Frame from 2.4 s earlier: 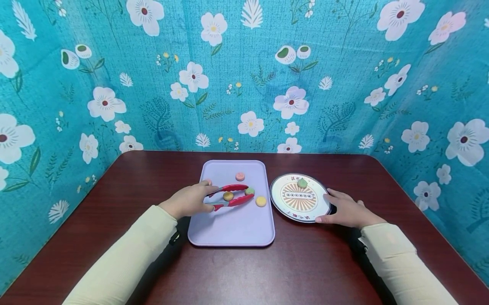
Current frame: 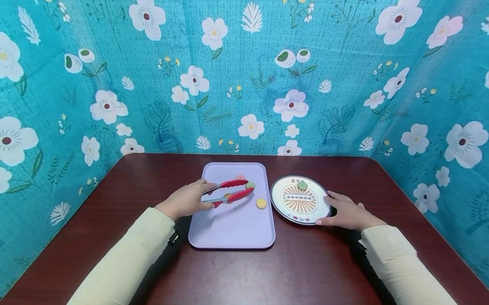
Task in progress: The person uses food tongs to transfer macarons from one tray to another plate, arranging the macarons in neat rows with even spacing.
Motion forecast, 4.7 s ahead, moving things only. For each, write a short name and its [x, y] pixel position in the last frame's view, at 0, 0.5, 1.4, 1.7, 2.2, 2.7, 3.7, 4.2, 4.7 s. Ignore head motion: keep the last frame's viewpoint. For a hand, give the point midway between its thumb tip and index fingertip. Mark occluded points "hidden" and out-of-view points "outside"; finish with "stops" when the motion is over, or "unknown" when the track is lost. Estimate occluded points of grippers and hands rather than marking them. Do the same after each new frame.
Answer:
red and steel food tongs: [224, 191] [226, 187] [232, 185] [235, 185] [238, 185] [240, 185] [246, 184] [248, 184] [251, 185]
green macaron: [250, 186] [253, 181] [259, 179] [261, 178] [264, 179] [266, 178] [272, 178] [273, 179] [276, 180]
left hand: [219, 198] [221, 194] [227, 192] [231, 192] [234, 192] [237, 191] [242, 190] [245, 189] [248, 189]

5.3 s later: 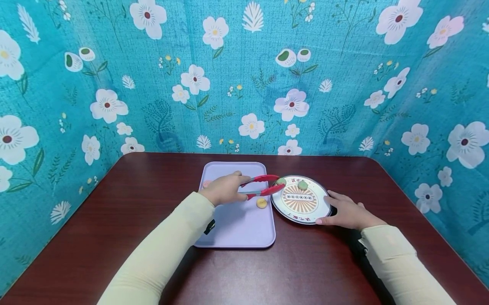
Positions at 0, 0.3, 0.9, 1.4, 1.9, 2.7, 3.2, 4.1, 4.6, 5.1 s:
red and steel food tongs: [257, 186] [258, 186] [260, 188] [261, 188] [262, 187] [264, 187] stops
left hand: [254, 190] [255, 191] [257, 192] [259, 192] [260, 190] [262, 190] stops

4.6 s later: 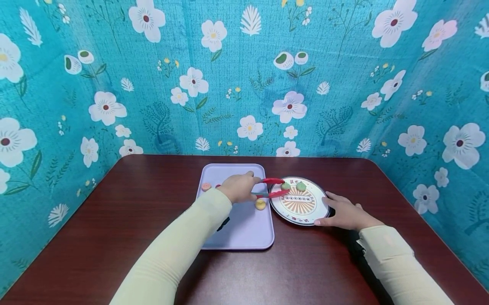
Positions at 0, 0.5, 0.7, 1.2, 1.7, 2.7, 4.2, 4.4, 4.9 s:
red and steel food tongs: [265, 188] [266, 188] [266, 188] [264, 188] [263, 187] [260, 184] [247, 186] [243, 186] [238, 186]
left hand: [263, 192] [264, 192] [263, 192] [263, 191] [260, 191] [255, 189] [242, 193] [239, 193] [233, 193]

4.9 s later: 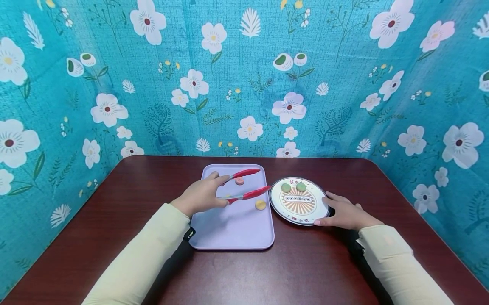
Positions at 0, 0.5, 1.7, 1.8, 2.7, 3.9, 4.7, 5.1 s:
red and steel food tongs: [238, 186] [232, 186] [219, 191] [217, 191] [209, 197] [204, 203] stops
left hand: [233, 193] [227, 193] [210, 199] [208, 199] [201, 205] [195, 210] stops

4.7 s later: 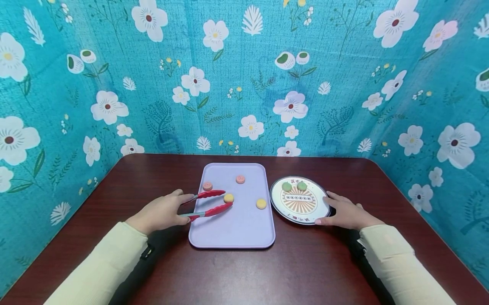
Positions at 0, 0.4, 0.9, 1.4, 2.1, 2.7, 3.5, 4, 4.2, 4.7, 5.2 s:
red and steel food tongs: [203, 204] [203, 204] [203, 204] [203, 204] [204, 202] [208, 199] [215, 195] [220, 192] [222, 192] [229, 188] [234, 187]
yellow macaron: [228, 198] [228, 198] [229, 199] [229, 198] [229, 195] [234, 192] [242, 186] [247, 184] [249, 183] [256, 180] [261, 178]
left hand: [196, 211] [196, 211] [196, 211] [195, 212] [195, 210] [201, 207] [208, 202] [213, 199] [214, 199] [222, 196] [227, 194]

